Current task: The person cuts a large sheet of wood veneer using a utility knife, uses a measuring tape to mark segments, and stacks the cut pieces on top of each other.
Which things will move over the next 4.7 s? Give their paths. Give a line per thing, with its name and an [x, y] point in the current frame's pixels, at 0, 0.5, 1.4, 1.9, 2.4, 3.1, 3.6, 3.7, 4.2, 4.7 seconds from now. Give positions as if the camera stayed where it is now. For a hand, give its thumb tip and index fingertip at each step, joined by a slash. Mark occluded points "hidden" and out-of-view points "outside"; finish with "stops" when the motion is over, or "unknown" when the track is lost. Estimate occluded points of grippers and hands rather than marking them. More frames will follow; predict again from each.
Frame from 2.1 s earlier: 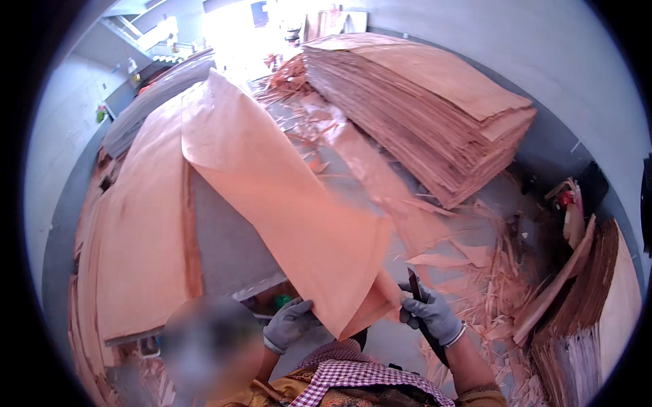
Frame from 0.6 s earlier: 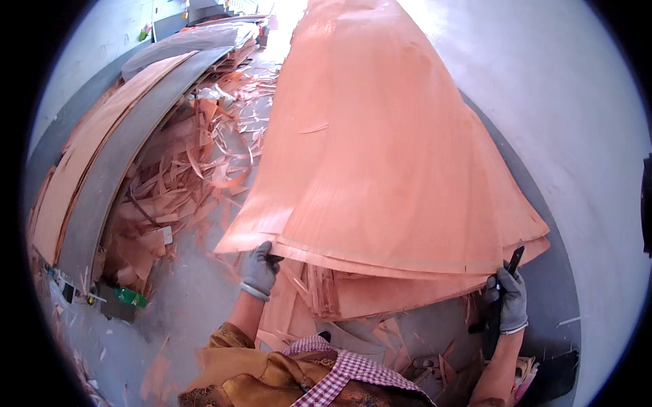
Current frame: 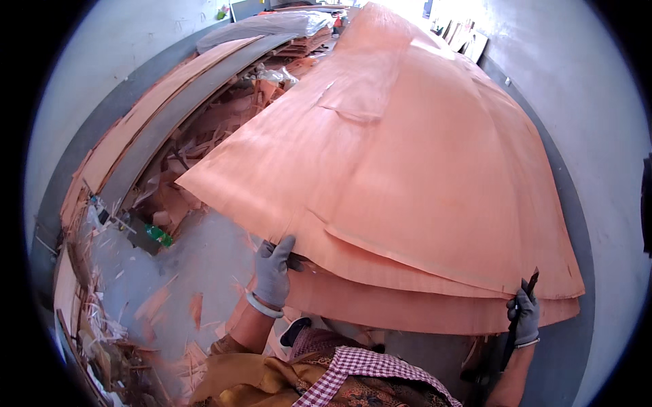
black utility knife: [532, 283] [550, 287] [551, 276] [547, 272] [545, 285] [549, 295] [563, 343] [562, 344] [544, 278] [426, 208]
long blue rod with black handle: [508, 346] [531, 341] [535, 330] [533, 326] [529, 336] [540, 288] [566, 301] [565, 294] [529, 184] [410, 142]
large wood veneer sheet: [397, 153] [407, 152] [411, 154] [418, 178] [438, 195] [419, 162] [434, 153] [433, 153] [422, 149] [422, 149]
left hand: [288, 239]/[293, 239] [291, 267]/[290, 261] [316, 240]/[320, 240] [273, 246]/[278, 248] [274, 259]/[277, 249] [407, 284]/[410, 266] [412, 290]/[410, 266] [410, 293]/[408, 268] [347, 323]/[354, 304] [208, 289]/[215, 280]
right hand: [521, 290]/[521, 281] [543, 295]/[543, 288] [545, 282]/[544, 275] [539, 278]/[539, 280] [538, 288]/[536, 289] [536, 303]/[537, 307] [556, 345]/[558, 343] [554, 349]/[556, 347] [534, 282]/[528, 287] [412, 210]/[405, 217]

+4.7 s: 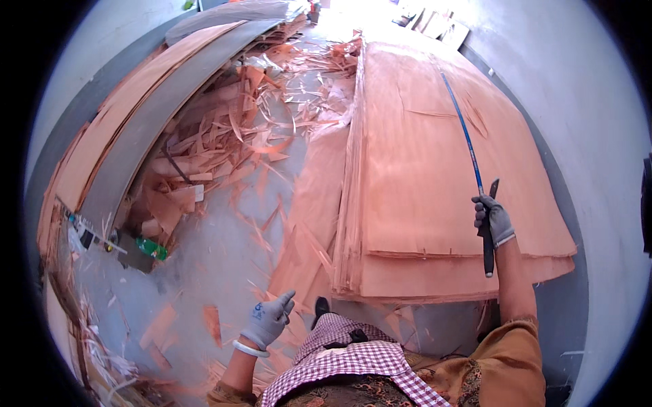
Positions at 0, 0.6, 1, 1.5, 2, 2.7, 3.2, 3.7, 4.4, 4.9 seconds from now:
black utility knife: [493, 192] [441, 183] [426, 157] [409, 111] [454, 122] [486, 140] [506, 120] [407, 96] [489, 149] [488, 149]
long blue rod with black handle: [468, 137] [428, 114] [423, 99] [427, 91] stops
thin veneer scrap strips: [474, 117] [474, 117] [474, 117] [474, 117] [474, 117] [473, 117] [495, 99] [375, 88] hidden hidden
left hand: [286, 310]/[292, 296] [211, 293]/[215, 292] [209, 238]/[209, 239] [264, 164]/[266, 164] [319, 119]/[324, 118] [296, 136]/[300, 137] [301, 136]/[305, 137] [289, 144]/[292, 145] [441, 84]/[443, 85] [461, 98]/[465, 96]
right hand: [482, 195]/[475, 200] [433, 187]/[434, 195] [422, 161]/[421, 160] [411, 117]/[409, 114] [444, 122]/[452, 126] [477, 142]/[487, 145] [498, 119]/[501, 122] [406, 92]/[407, 94] [488, 150]/[488, 155] [487, 150]/[487, 156]

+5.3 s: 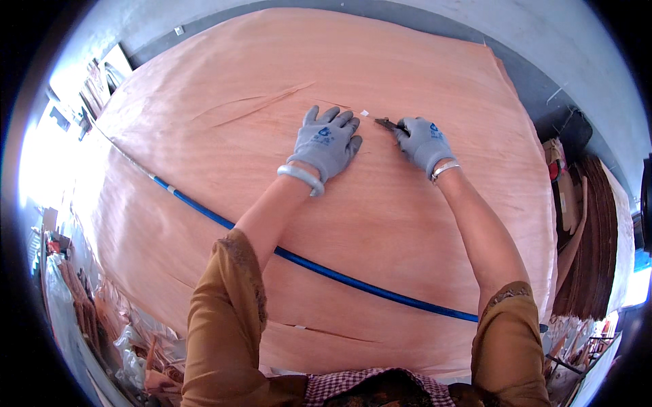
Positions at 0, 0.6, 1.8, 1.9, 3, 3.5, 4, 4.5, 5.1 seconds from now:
black utility knife: [390, 125] [395, 116] [379, 312] [366, 315] [315, 308] [320, 300] [323, 292] [416, 278] [452, 337]
long blue rod with black handle: [230, 225] [230, 225] [230, 225] [230, 225] [230, 225] [230, 225] [230, 225] [246, 233] [344, 305]
thin veneer sliver: [260, 105] [260, 105] [393, 380] [394, 381] hidden hidden hidden hidden hidden
left hand: [356, 139]/[353, 121] [362, 137]/[354, 117] [149, 336]/[140, 327] [163, 343]/[151, 332] [290, 318]/[291, 311] [288, 313]/[288, 309] [296, 308]/[290, 298] [326, 321]/[319, 301] outside
right hand: [399, 131]/[405, 135] [403, 125]/[406, 124] [386, 329]/[378, 323] [377, 327]/[369, 322] [326, 324]/[328, 314] [326, 319]/[323, 306] [329, 309]/[336, 300] [412, 284]/[407, 266] [437, 349]/[433, 333]

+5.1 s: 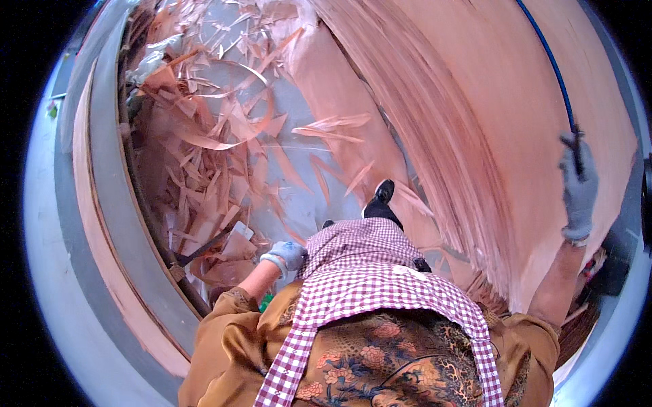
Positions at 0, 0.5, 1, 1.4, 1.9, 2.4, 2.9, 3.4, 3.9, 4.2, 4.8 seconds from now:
black utility knife: [578, 153] [398, 288] [426, 233] [392, 245] [426, 282] outside [171, 336] [185, 282] [204, 258] [195, 259] [164, 276]
long blue rod with black handle: [545, 46] [105, 136] stops
long narrow veneer sheet: [336, 102] [336, 102] [336, 102] [372, 201] [375, 270] [272, 400] outside [142, 297] [125, 270] [116, 281] [127, 306]
left hand: [300, 258]/[305, 253] [309, 295]/[312, 282] [329, 311]/[325, 293] [328, 311]/[327, 292] [346, 301]/[331, 285] [241, 332]/[221, 321] [139, 394]/[136, 386] [165, 331]/[169, 318] [157, 260]/[156, 264] [128, 268]/[125, 268] [139, 362]/[143, 361]
right hand: [559, 156]/[561, 142] [400, 295]/[398, 292] [415, 244]/[414, 241] [395, 250]/[394, 249] [411, 293]/[407, 284] outside [178, 345]/[175, 332] [192, 291]/[192, 289] [211, 271]/[212, 266] [198, 270]/[198, 261] [170, 286]/[171, 281]

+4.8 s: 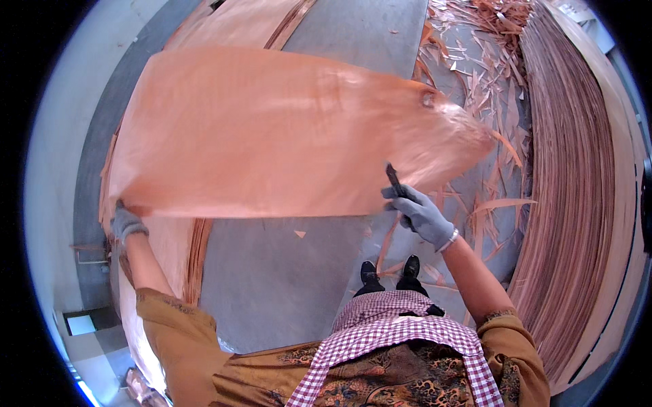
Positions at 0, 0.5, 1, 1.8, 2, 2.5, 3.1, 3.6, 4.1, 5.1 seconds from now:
black utility knife: [395, 183] [326, 161] [412, 101] [395, 112] [375, 209] [501, 287] [580, 362] [583, 355] [567, 357] [253, 399]
long blue rod with black handle: [624, 173] [624, 173] [624, 173] [624, 173] [624, 173] [624, 173] [630, 260] [633, 267] [610, 278] [204, 352]
long narrow veneer sheet: [295, 137] [304, 152] [315, 150] [269, 137] [270, 134] [211, 113] stops
ragged veneer offcut: hidden hidden hidden hidden [432, 152] [425, 178] [427, 273] stops
left hand: [117, 195]/[123, 200] [163, 155]/[158, 147] [290, 135]/[291, 115] [365, 113]/[363, 95] [359, 111]/[357, 94] [247, 205]/[222, 202] [432, 378]/[440, 366] [419, 388]/[428, 380] outside/[389, 406] outside
right hand: [394, 202]/[385, 195] [325, 176]/[320, 172] [408, 107]/[407, 110] [396, 145]/[399, 141] [373, 222]/[382, 218] [487, 294]/[491, 284] [570, 365]/[576, 360] [577, 355]/[574, 357] [561, 354]/[558, 358] [245, 396]/[245, 395]

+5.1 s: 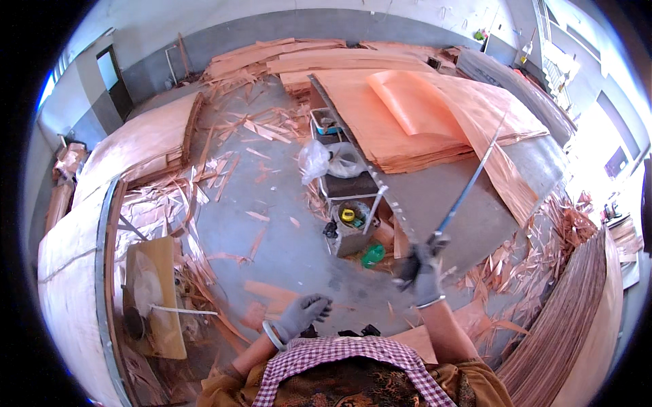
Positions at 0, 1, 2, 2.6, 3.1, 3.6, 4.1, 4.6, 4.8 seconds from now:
black utility knife: [412, 263] [412, 148] [393, 137] [405, 157] [385, 68] [351, 83] [372, 78] [430, 163] [403, 230]
long blue rod with black handle: [473, 181] [353, 64] [377, 52] [384, 72] [399, 56] [339, 74] [337, 89] [386, 174] [351, 203]
long narrow veneer sheet: [448, 102] [448, 102] [448, 102] [448, 102] [390, 70] [361, 42] [361, 42] [405, 61] [399, 95]
large wood veneer sheet: [458, 112] [458, 112] [458, 112] [398, 111] [404, 75] [400, 75] [383, 57] [399, 70] [407, 86]
left hand: [324, 301]/[331, 301] [300, 122]/[297, 124] [324, 93]/[325, 93] [331, 114]/[331, 115] [326, 125]/[326, 127] [332, 117]/[331, 124] [330, 90]/[333, 102] [319, 71]/[328, 74] [308, 92]/[314, 94]
right hand: [423, 247]/[415, 250] [402, 147]/[403, 147] [383, 134]/[386, 138] [396, 153]/[398, 158] [376, 70]/[380, 72] [349, 85]/[351, 87] [362, 77]/[362, 82] [417, 162]/[423, 165] [392, 222]/[403, 228]

